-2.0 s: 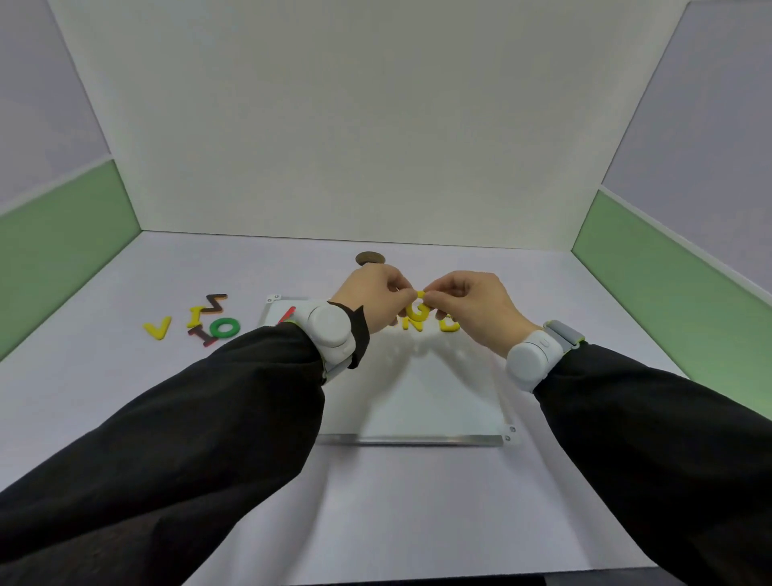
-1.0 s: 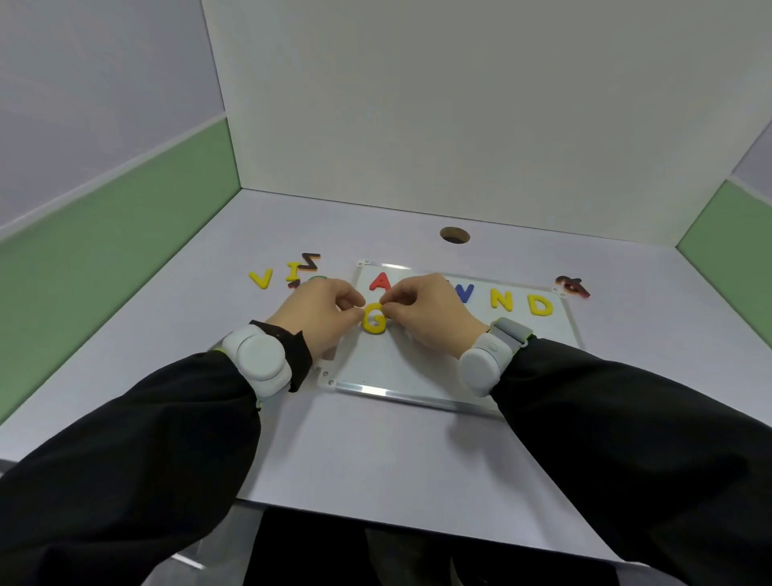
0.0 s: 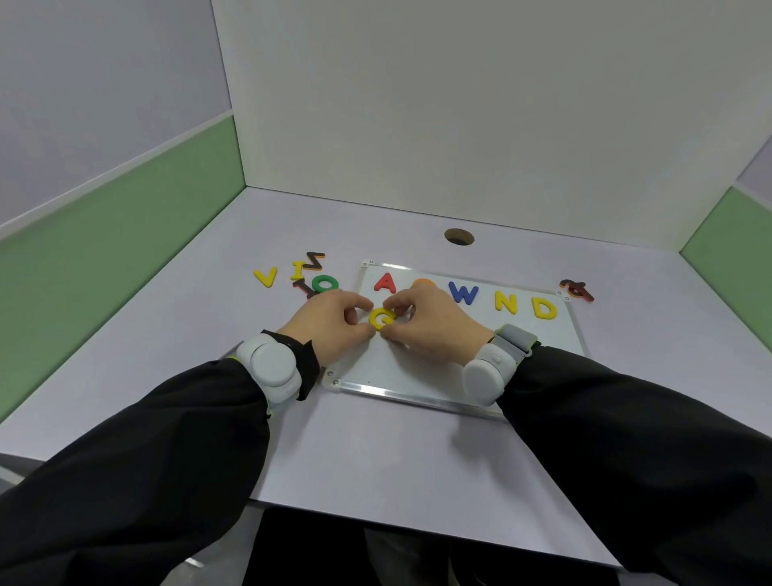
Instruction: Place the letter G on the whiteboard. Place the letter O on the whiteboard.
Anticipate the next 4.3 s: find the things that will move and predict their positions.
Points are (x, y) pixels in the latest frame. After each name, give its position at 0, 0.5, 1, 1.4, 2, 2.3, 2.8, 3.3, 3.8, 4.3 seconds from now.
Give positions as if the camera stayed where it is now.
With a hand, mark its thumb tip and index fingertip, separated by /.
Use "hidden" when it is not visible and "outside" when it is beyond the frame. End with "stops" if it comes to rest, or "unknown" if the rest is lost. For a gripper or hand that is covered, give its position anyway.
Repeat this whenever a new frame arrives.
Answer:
green letter O: (324, 284) (324, 284) (324, 284) (324, 284) (324, 284) (324, 284) (328, 280) (350, 277) (403, 293) (432, 322)
left hand: (374, 319)/(373, 299) (377, 315)/(375, 301) (376, 315)/(376, 302) (377, 315)/(375, 303) (352, 308)/(356, 296) (311, 289)/(317, 281) (330, 278)/(321, 272) (342, 257)/(348, 254) (386, 286)/(394, 280) (420, 325)/(429, 324)
right hand: (380, 320)/(384, 303) (379, 318)/(381, 303) (378, 317)/(381, 302) (379, 318)/(381, 302) (384, 305)/(380, 291) (364, 289)/(355, 275) (342, 281)/(335, 254) (360, 263)/(356, 265) (416, 280)/(406, 282) (441, 307)/(433, 311)

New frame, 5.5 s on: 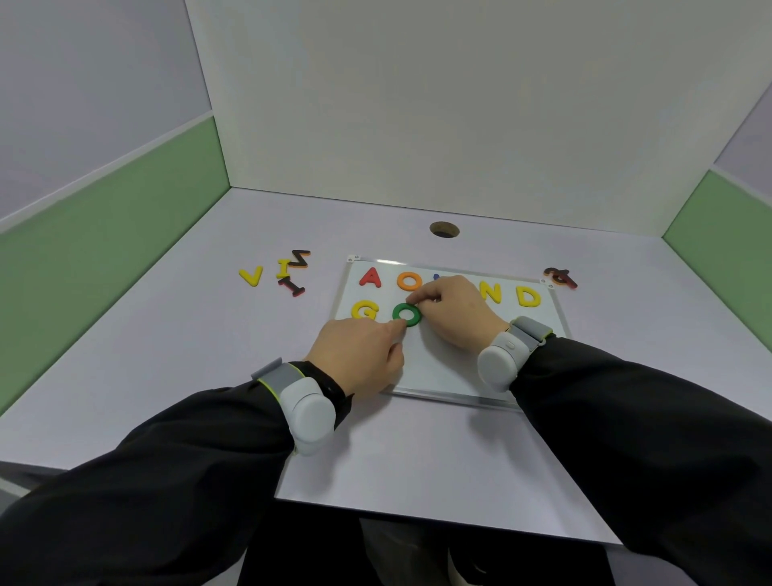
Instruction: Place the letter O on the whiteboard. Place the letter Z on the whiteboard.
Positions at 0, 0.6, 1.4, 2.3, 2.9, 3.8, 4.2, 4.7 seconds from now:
orange letter Z: (298, 259) (298, 259) (298, 254) (316, 247) (360, 250) (460, 311) (460, 318) (456, 320)
left hand: (398, 331)/(397, 324) (394, 327)/(395, 322) (289, 257)/(285, 249) (302, 227)/(305, 239) (341, 260)/(343, 234) (437, 319)/(447, 305) (449, 340)/(435, 343) (444, 342)/(433, 342)
right hand: (430, 302)/(407, 300) (425, 298)/(406, 296) (324, 266)/(312, 248) (323, 239)/(314, 242) (372, 237)/(363, 237) (469, 298)/(465, 298) (463, 305)/(459, 305) (461, 303)/(456, 306)

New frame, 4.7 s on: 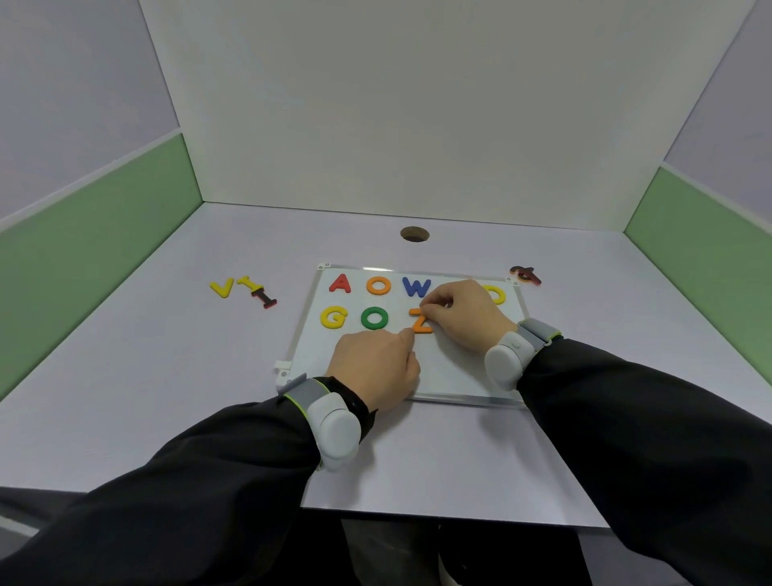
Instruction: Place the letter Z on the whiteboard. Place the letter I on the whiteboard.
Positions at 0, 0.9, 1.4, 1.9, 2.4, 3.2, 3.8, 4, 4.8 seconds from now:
red letter I: (264, 297) (264, 297) (264, 297) (264, 297) (264, 297) (271, 290) (340, 278) (366, 280) (460, 305)
left hand: (409, 343)/(399, 343) (412, 342)/(406, 336) (402, 331)/(394, 336) (316, 295)/(314, 293) (256, 297)/(236, 290) (266, 289)/(280, 284) (325, 283)/(337, 275) (357, 284)/(360, 285) (455, 313)/(456, 309)
right hand: (427, 304)/(423, 307) (433, 309)/(422, 308) (437, 299)/(421, 297) (351, 290)/(336, 285) (287, 299)/(267, 292) (286, 279)/(281, 283) (359, 268)/(353, 257) (381, 266)/(377, 264) (467, 290)/(458, 288)

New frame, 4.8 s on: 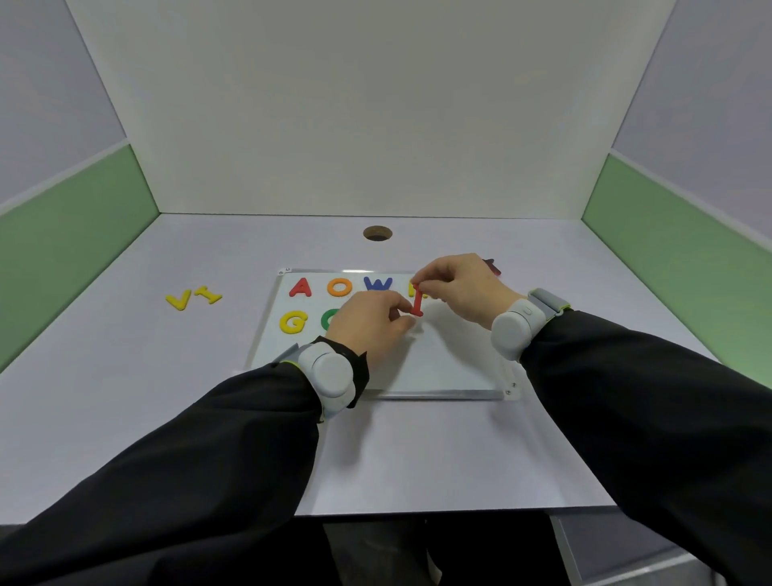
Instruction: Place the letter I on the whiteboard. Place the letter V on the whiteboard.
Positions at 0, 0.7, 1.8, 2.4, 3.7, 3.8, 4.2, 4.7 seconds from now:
red letter I: (417, 301) (425, 316) (423, 319) (423, 320) hidden hidden hidden hidden
left hand: (411, 309)/(414, 305) (418, 340)/(408, 339) (418, 345)/(413, 328) (419, 345)/(414, 330) (249, 300)/(252, 305) (220, 299)/(224, 306) (164, 293)/(159, 309) (183, 296)/(168, 293)
right hand: (424, 286)/(415, 284) (423, 302)/(421, 298) (428, 306)/(420, 301) (429, 306)/(421, 300) (286, 283)/(270, 283) (263, 284)/(248, 284) (200, 296)/(191, 285) (191, 293)/(181, 282)

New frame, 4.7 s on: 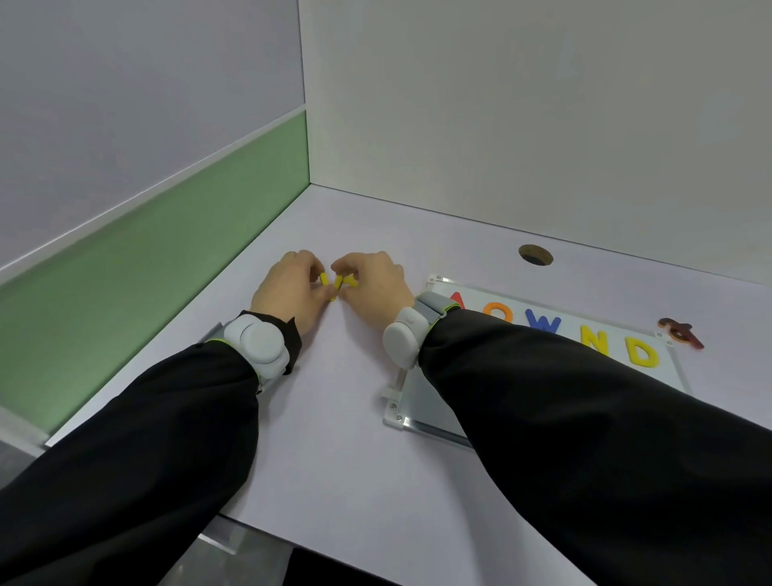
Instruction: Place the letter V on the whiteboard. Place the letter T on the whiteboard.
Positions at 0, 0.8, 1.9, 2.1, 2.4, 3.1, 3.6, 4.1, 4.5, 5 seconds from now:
yellow letter V: (329, 282) (427, 301) (643, 386) (646, 398) (652, 404) (657, 407) (648, 403) (657, 405) stops
left hand: (335, 285)/(321, 277) (419, 281)/(420, 281) (634, 391)/(639, 377) (666, 417)/(655, 413) (668, 424)/(648, 426) (667, 429)/(655, 416) (669, 428)/(658, 409) (669, 428)/(657, 411) (680, 381)/(657, 378) (688, 314)/(669, 309)
right hand: (343, 283)/(335, 268) (454, 294)/(446, 288) (672, 382)/(670, 377) (678, 391)/(673, 389) (676, 394)/(671, 391) (704, 394)/(683, 385) (680, 397)/(663, 392) (696, 397)/(670, 389) (724, 368)/(702, 353) (688, 333)/(687, 314)

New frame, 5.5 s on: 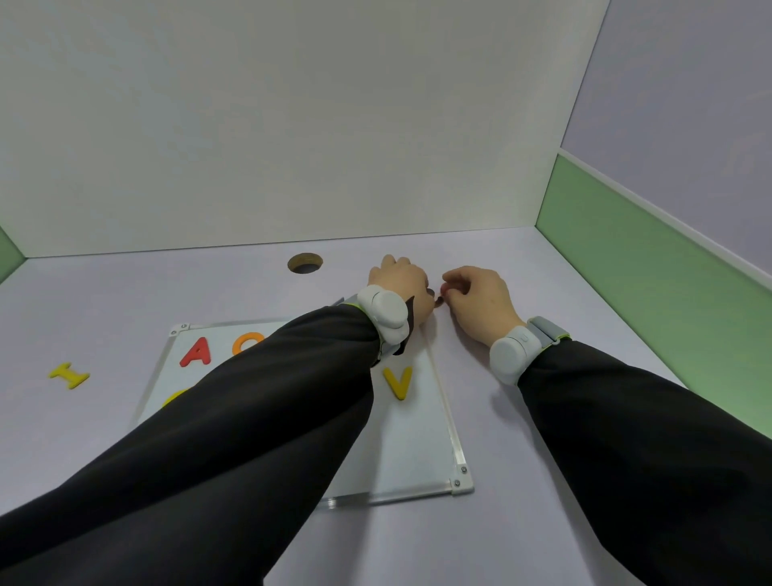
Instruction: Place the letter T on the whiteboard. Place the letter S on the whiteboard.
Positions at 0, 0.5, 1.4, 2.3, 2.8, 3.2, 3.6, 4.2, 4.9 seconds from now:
red letter T: (444, 291) (437, 274) (286, 353) (165, 458) (164, 470) (167, 471) stops
left hand: (430, 286)/(420, 284) (427, 283)/(435, 284) (275, 369)/(284, 362) (151, 444)/(158, 442) (137, 457)/(151, 460) (139, 458)/(149, 464) (139, 459)/(149, 463) (124, 446)/(142, 449) (254, 346)/(267, 350)
right hand: (458, 290)/(447, 278) (443, 276)/(444, 267) (294, 352)/(297, 351) (164, 446)/(165, 445) (158, 457)/(164, 455) (164, 458)/(165, 458) (167, 455)/(167, 455) (178, 434)/(168, 436) (341, 336)/(322, 332)

